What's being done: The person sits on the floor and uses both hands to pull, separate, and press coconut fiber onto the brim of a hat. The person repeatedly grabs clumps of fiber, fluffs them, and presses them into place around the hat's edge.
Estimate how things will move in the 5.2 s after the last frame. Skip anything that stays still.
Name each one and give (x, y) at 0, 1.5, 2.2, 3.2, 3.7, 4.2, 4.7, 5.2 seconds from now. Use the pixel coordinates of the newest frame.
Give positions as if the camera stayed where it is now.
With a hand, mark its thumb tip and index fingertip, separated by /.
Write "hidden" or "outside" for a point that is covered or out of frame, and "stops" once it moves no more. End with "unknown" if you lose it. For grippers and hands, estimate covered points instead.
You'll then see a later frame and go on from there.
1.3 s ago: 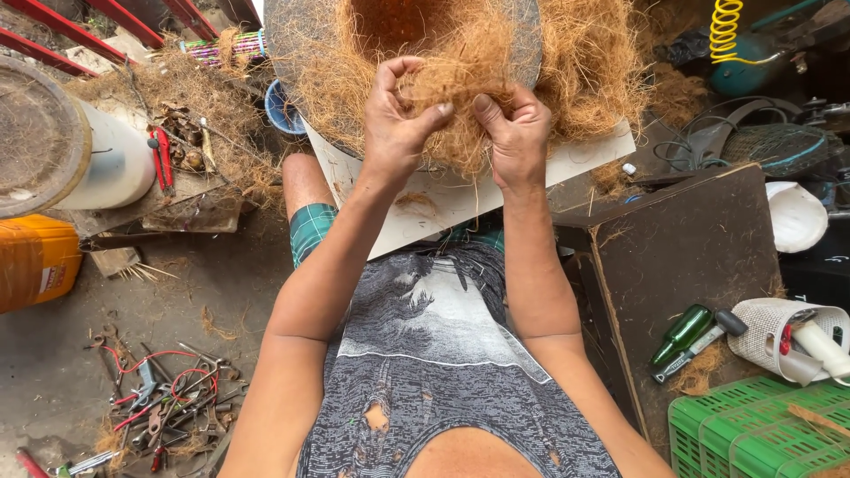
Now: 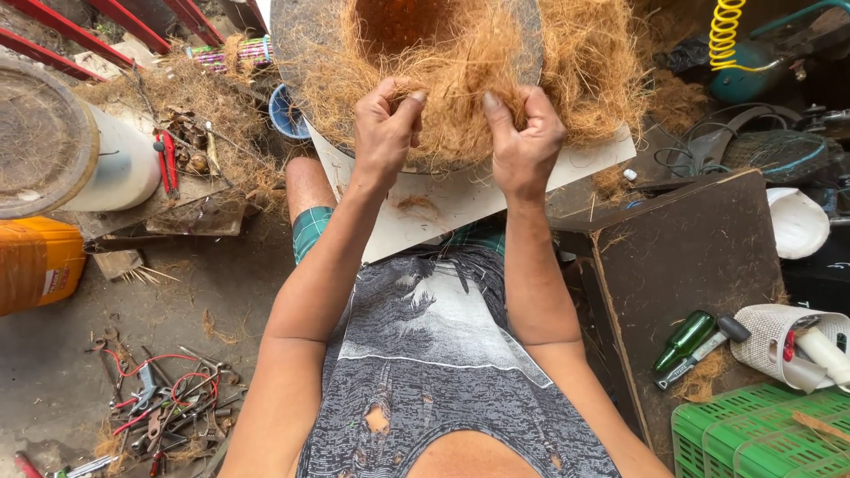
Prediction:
large clump of coconut fiber: (458, 96) (462, 88) (503, 95) (534, 87) (534, 95) (722, 97) (629, 106) (460, 115)
left hand: (420, 92)/(424, 96) (449, 111)/(441, 97) (425, 129)/(420, 109) (451, 117)/(452, 98) (460, 149)/(462, 108) (426, 162)/(425, 135) (385, 205)/(400, 195) (436, 158)/(412, 113)
right hand: (490, 95)/(495, 102) (471, 103)/(493, 73) (528, 79)/(540, 70) (517, 100)/(537, 79) (523, 79)/(537, 64) (723, 65)/(767, 59) (622, 110)/(633, 76) (479, 121)/(492, 110)

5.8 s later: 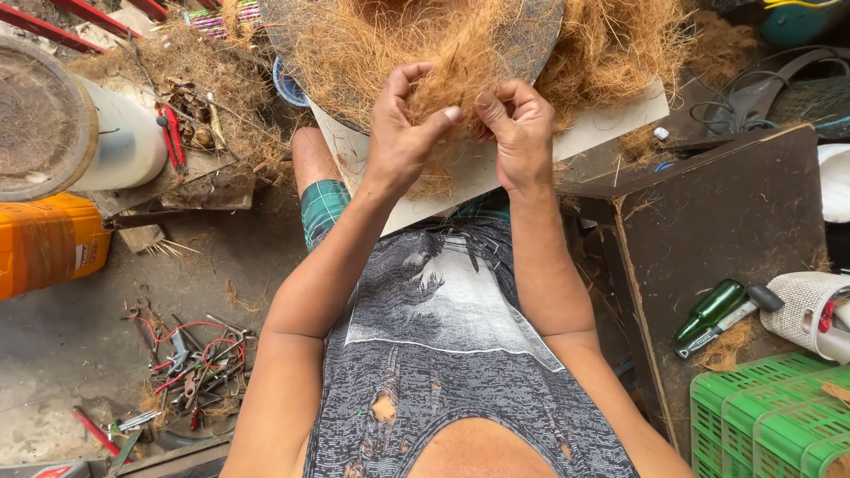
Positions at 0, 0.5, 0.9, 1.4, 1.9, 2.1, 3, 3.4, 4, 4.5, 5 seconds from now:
large clump of coconut fiber: (454, 86) (449, 85) (449, 82) (451, 80) (452, 86) (453, 94) (465, 89) (463, 88) (470, 88) (468, 102) (476, 105)
left hand: (450, 107)/(436, 73) (451, 113)/(421, 61) (456, 111)/(426, 65) (468, 118)/(468, 99) (459, 121)/(464, 128) (457, 121)/(461, 115) (458, 111)/(468, 100) (464, 118)/(467, 106) (471, 119)/(472, 116) (434, 103)/(446, 110) (463, 108)/(464, 119)
right hand: (484, 95)/(491, 104) (466, 110)/(477, 95) (478, 109)/(485, 100) (461, 102)/(468, 95) (472, 97)/(472, 100) (486, 89)/(487, 97) (479, 108)/(481, 111) (480, 104)/(477, 113) (489, 102)/(486, 111) (520, 107)/(516, 108) (529, 100)/(544, 94)

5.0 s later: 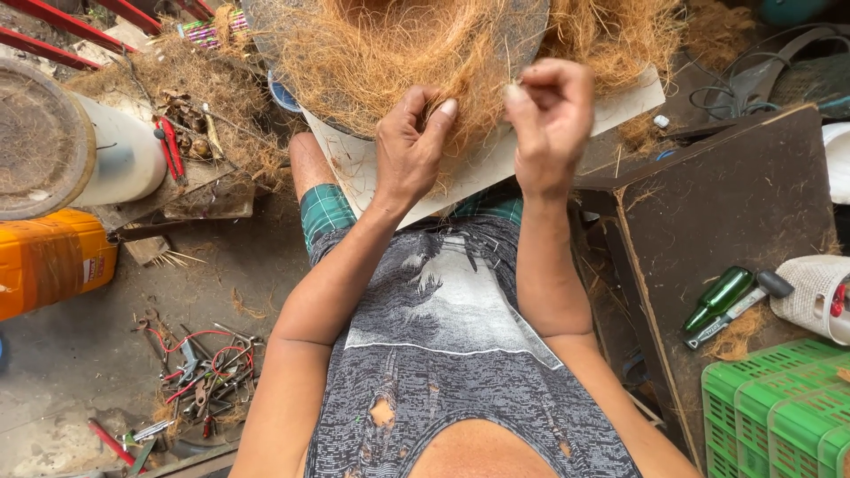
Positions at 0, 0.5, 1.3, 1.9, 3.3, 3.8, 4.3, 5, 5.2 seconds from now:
large clump of coconut fiber: (462, 100) (455, 84) (471, 103) (464, 115) (472, 89) (468, 87) (457, 79) stops
left hand: (449, 103)/(451, 115) (461, 107)/(432, 66) (481, 91)/(481, 90) (474, 86)/(471, 84) (457, 101)/(441, 48) (457, 113)/(441, 49) (432, 81)/(403, 33) (439, 88)/(432, 56) (455, 88)/(438, 49)
right hand: (515, 92)/(529, 85) (481, 95)/(483, 110) (577, 76)/(590, 72) outside (480, 93)/(495, 62) (476, 95)/(494, 61) (463, 101)/(474, 81) (468, 102)/(474, 93) (467, 99)/(473, 89)

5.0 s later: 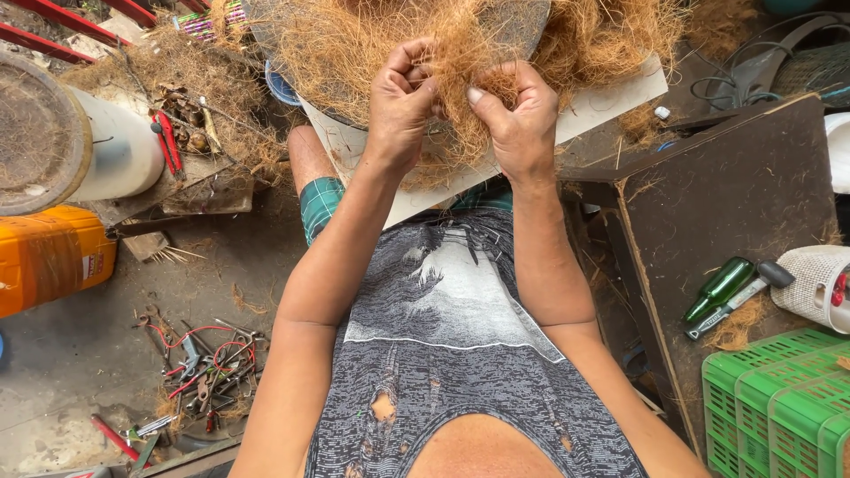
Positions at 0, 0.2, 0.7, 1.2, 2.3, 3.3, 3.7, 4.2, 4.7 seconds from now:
large clump of coconut fiber: (465, 73) (465, 70) (475, 82) (478, 80) (621, 92) (533, 72) (446, 95) (463, 71) (462, 62)
left hand: (443, 77)/(436, 44) (459, 77)/(441, 36) (436, 65)/(424, 65) (453, 64)/(444, 80) (255, 4)/(263, 16) (412, 168)/(407, 164) (420, 116)/(402, 101) (481, 147)/(472, 76) (482, 121)/(455, 48)
right hand: (472, 90)/(478, 81) (472, 88)/(477, 78) (474, 92)/(487, 58) (461, 95)/(466, 79) (606, 91)/(622, 85) (517, 89)/(528, 92) (463, 91)/(471, 91) (485, 55)/(496, 50) (490, 32)/(495, 36)

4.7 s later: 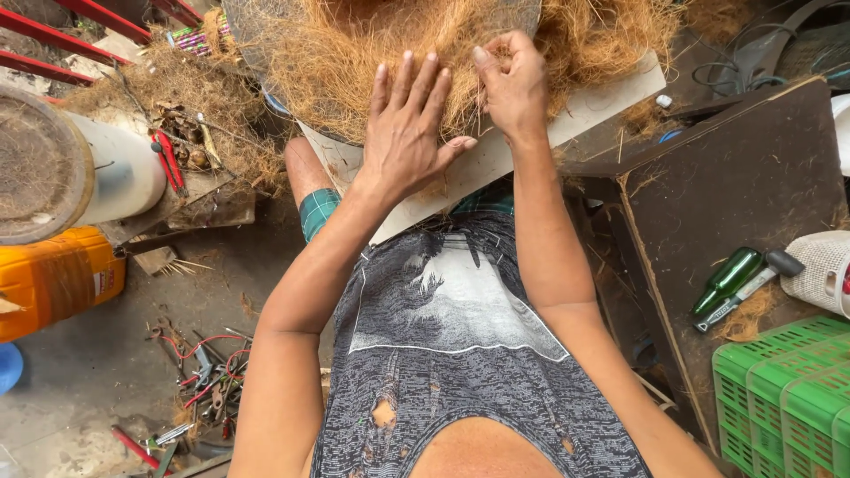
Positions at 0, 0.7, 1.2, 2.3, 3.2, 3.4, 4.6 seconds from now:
small tuft of coconut fiber: (419, 183) (419, 183) (419, 183) (419, 183) (436, 182) (430, 180) (446, 197)
left hand: (477, 139)/(446, 66) (429, 48)/(431, 35) (472, 109)/(450, 34) (401, 208)/(382, 175) (401, 172)/(398, 167) (412, 170)/(407, 165) (450, 194)/(447, 195)
right hand: (481, 48)/(486, 51) (467, 50)/(482, 41) (490, 69)/(499, 53) (414, 202)/(424, 169) (469, 168)/(468, 167) (441, 193)/(447, 175) (451, 192)/(449, 188)

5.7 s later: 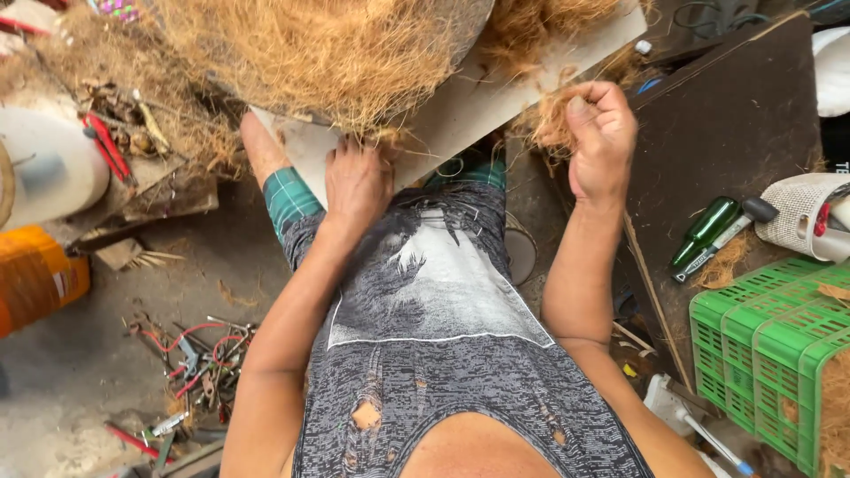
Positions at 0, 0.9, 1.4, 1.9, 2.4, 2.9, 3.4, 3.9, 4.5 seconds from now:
small tuft of coconut fiber: (554, 119) (438, 129) (423, 144) (562, 103) (480, 100) (480, 62) (401, 80) (406, 60) hidden
left hand: (379, 162)/(376, 150) (399, 116)/(405, 108) (369, 123)/(374, 120) (266, 165)/(277, 179) (412, 156)/(388, 139) (410, 139)/(420, 123) (412, 100)/(386, 63) (404, 79)/(373, 11) (430, 106)/(406, 27)
right hand: (568, 99)/(567, 98) (436, 146)/(439, 95) (458, 142)/(461, 128) (593, 69)/(599, 71) (491, 89)/(500, 82) (492, 39)/(496, 40) (416, 88)/(420, 91) (431, 23)/(432, 33) (428, 19)/(440, 35)

